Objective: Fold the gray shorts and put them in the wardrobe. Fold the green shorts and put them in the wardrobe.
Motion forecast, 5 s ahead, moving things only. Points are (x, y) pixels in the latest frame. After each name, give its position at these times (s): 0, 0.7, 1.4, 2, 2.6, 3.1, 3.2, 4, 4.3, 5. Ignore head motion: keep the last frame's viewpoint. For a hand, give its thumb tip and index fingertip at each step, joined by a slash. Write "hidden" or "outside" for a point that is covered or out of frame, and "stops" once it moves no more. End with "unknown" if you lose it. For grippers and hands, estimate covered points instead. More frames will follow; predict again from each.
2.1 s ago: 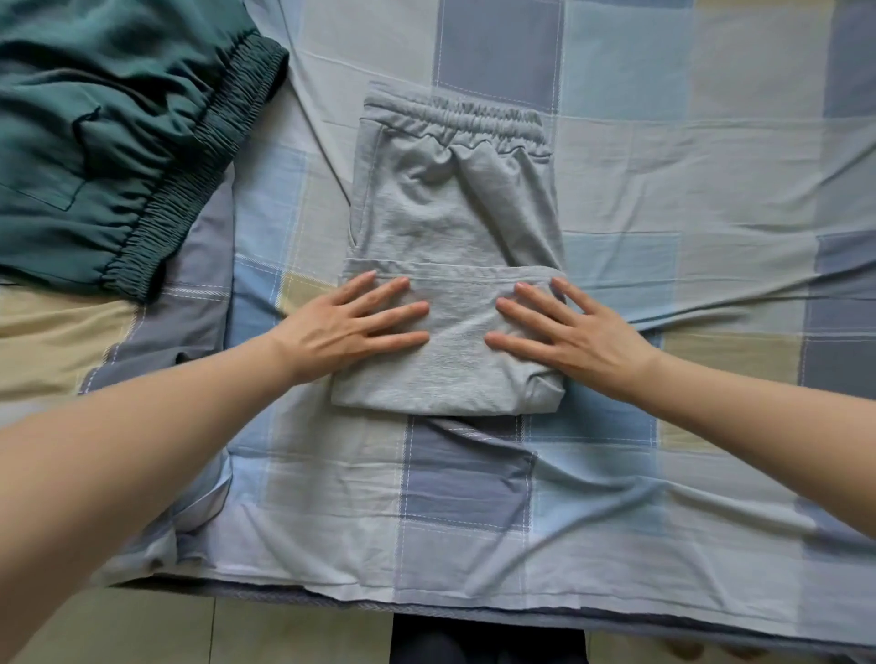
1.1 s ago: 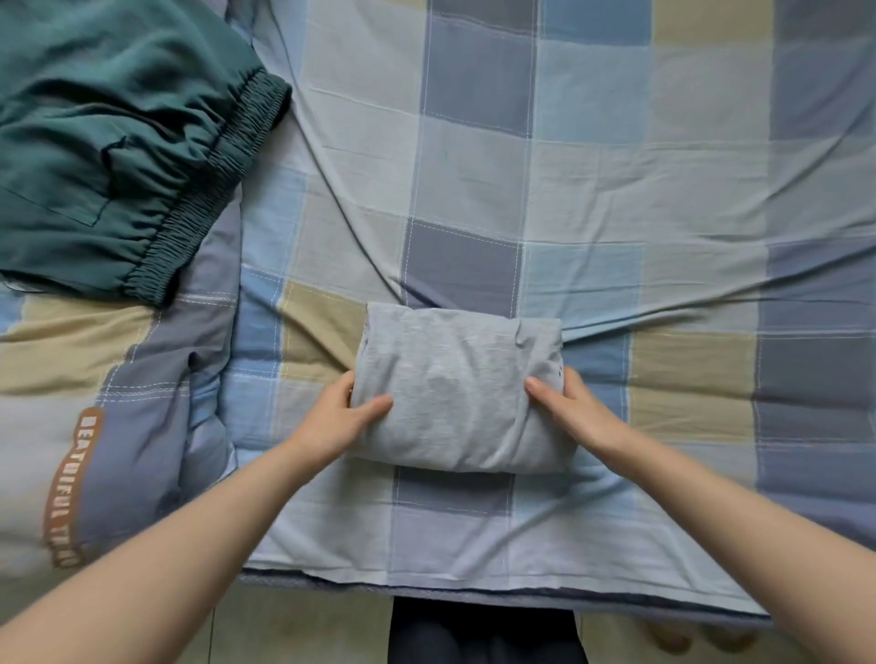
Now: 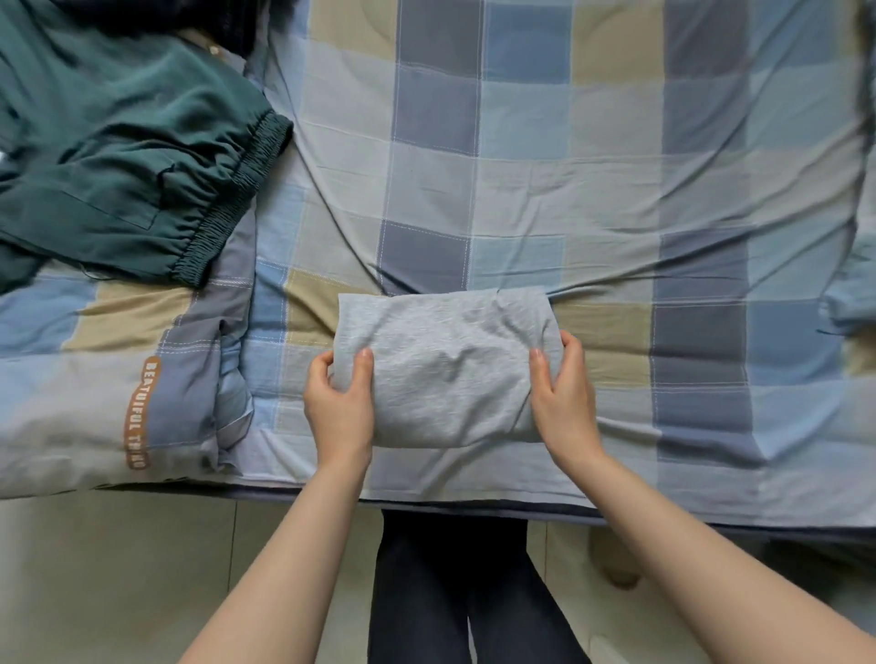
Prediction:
gray shorts: (448, 368) outside hidden hidden hidden outside outside outside stops
left hand: (362, 347)/(352, 353) (626, 490)/(586, 220) unknown

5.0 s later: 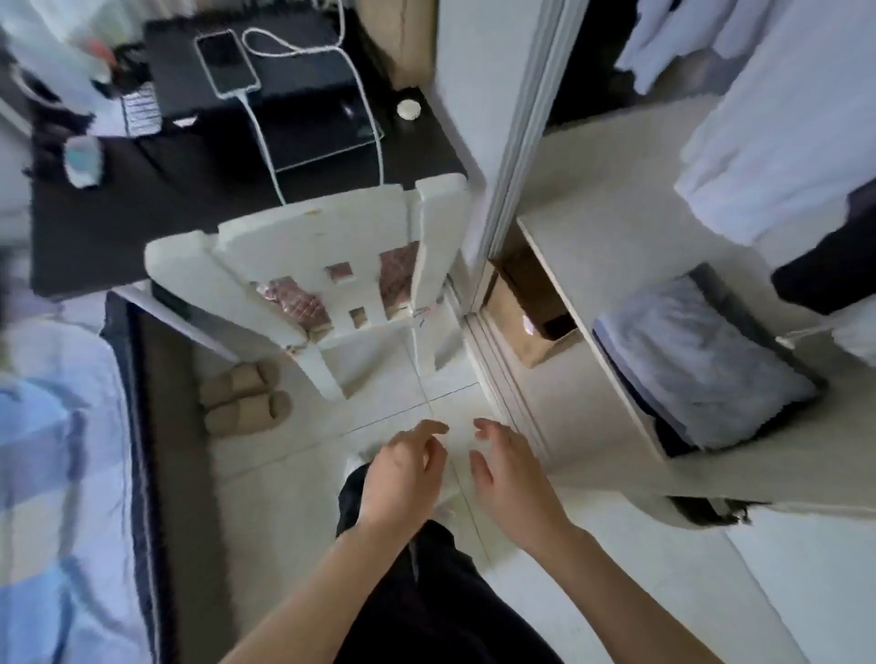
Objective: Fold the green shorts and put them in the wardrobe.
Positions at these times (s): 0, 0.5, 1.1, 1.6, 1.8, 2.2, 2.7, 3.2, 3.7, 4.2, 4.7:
left hand: (433, 441)/(447, 427) outside outside outside outside outside outside outside unknown
right hand: (472, 449)/(473, 416) (226, 589)/(228, 549) outside outside outside outside outside outside outside outside outside

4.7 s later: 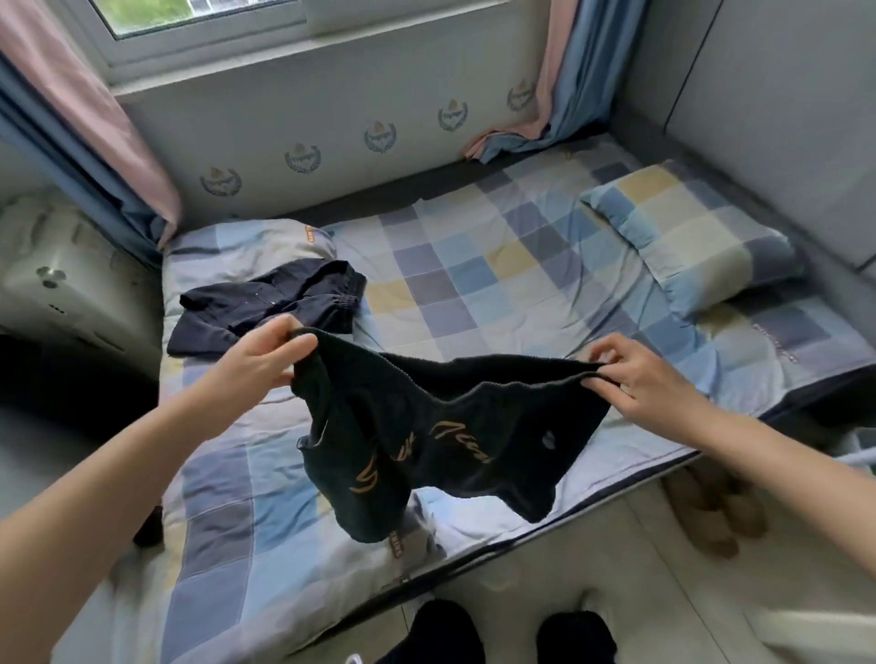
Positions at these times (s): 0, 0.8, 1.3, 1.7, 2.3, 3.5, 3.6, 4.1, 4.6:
green shorts: (438, 435) (646, 401) (586, 353) (600, 371) (584, 418) (517, 385) (517, 383) stops
left hand: (311, 338)/(303, 353) (511, 345)/(508, 343) (494, 352)/(485, 327) (499, 390)/(495, 386) (469, 362)/(453, 358) (516, 391)/(513, 367) (529, 405)/(536, 382) (565, 430)/(574, 414) (585, 427)/(584, 433)
right hand: (587, 383)/(593, 393) (803, 315)/(828, 303) (716, 274)/(709, 276) (707, 303)/(689, 303) (608, 302)/(605, 306) (568, 339)/(568, 331) (578, 339)/(577, 328) (616, 372)/(621, 372) (617, 367)/(615, 359)

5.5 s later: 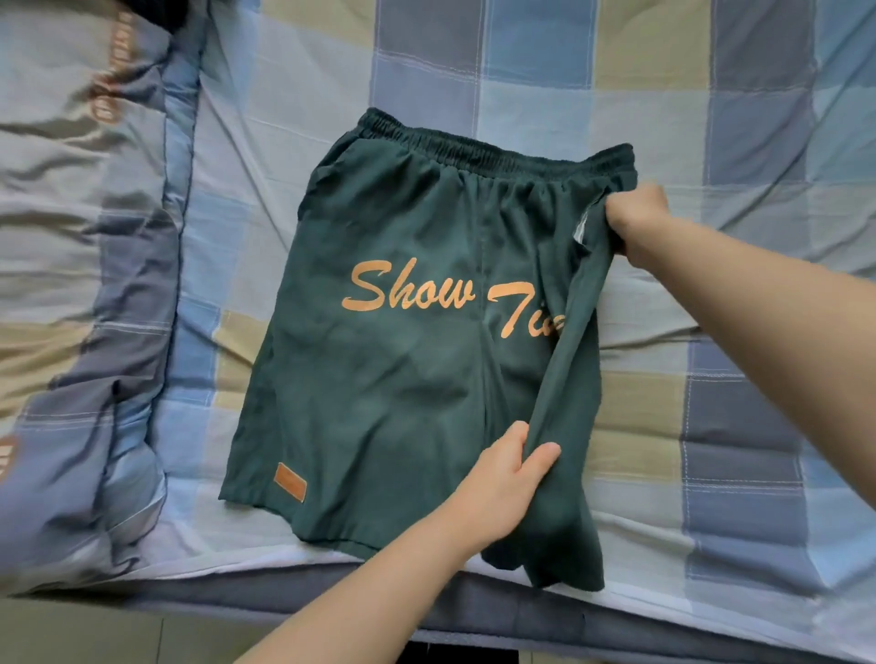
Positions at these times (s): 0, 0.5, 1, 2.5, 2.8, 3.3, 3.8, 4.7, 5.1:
green shorts: (445, 349) (371, 364) (358, 356) (381, 343) (376, 352) (375, 368) (370, 353) (361, 352) (368, 338)
left hand: (557, 442)/(547, 455) (261, 484)/(247, 505) (243, 473)/(218, 494) (247, 448)/(251, 470) (235, 497)/(253, 475) (278, 527)/(286, 467) (476, 540)/(444, 480) (200, 448)/(265, 436) (253, 418)/(300, 422)
right hand: (608, 206)/(599, 200) (397, 127)/(403, 140) (318, 131)/(329, 132) (484, 423)/(451, 429) (457, 502)/(454, 477) (520, 550)/(512, 572) (460, 452)/(470, 460) (424, 470)/(389, 460) (425, 453)/(397, 443)

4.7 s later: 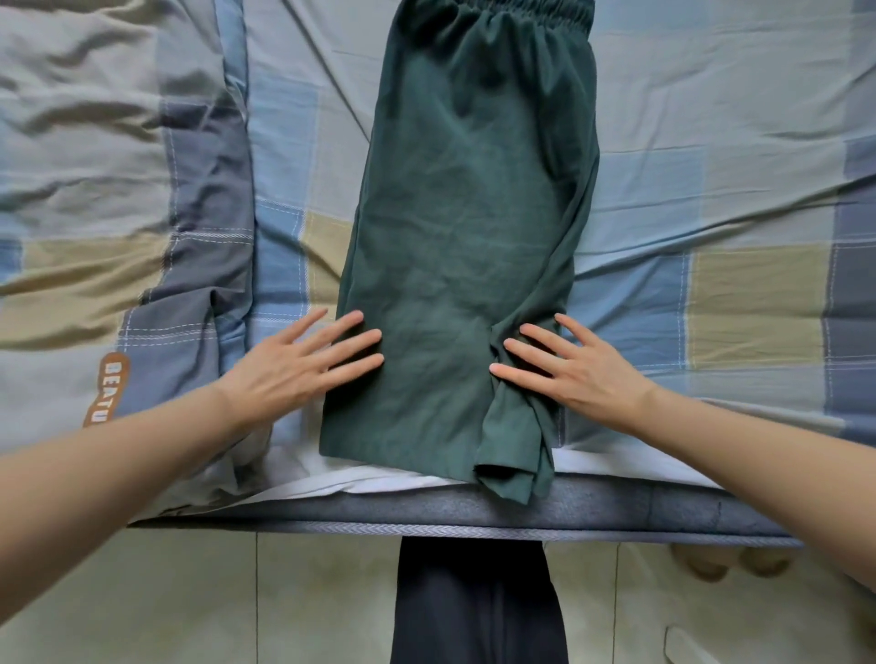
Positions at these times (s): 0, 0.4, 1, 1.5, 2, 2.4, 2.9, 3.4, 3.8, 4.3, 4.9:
green shorts: (465, 246) (468, 233) (485, 181) (500, 315) (500, 308) (500, 398) (493, 289) (495, 298) (504, 350) hidden hidden
left hand: (313, 358)/(372, 346) (354, 330)/(400, 333) (364, 269)/(357, 294) (353, 398)/(355, 389) (396, 357)/(438, 351) (385, 422)/(418, 418) (371, 277)/(384, 261) (401, 275)/(391, 284) (378, 313)/(376, 332) unknown
right hand: (549, 367)/(503, 363) (550, 348)/(515, 342) (574, 291)/(566, 288) (678, 391)/(660, 356) (607, 358)/(556, 350) (613, 437)/(567, 409) (607, 313)/(611, 310) (576, 308)/(626, 277) (621, 337)/(639, 304) unknown

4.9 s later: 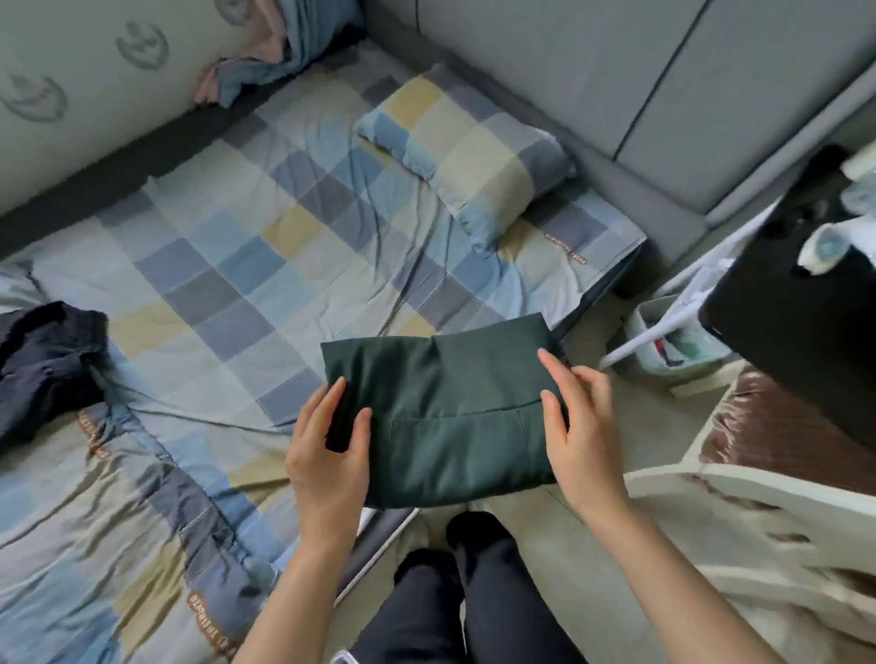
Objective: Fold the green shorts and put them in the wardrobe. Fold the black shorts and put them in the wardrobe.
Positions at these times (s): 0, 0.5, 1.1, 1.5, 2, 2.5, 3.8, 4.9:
green shorts: (445, 413) (733, 587) outside outside outside outside outside hidden
left hand: (367, 413)/(343, 380) (572, 459)/(579, 419) outside outside outside outside outside outside
right hand: (550, 395)/(544, 356) (821, 627)/(834, 587) outside outside outside outside outside outside

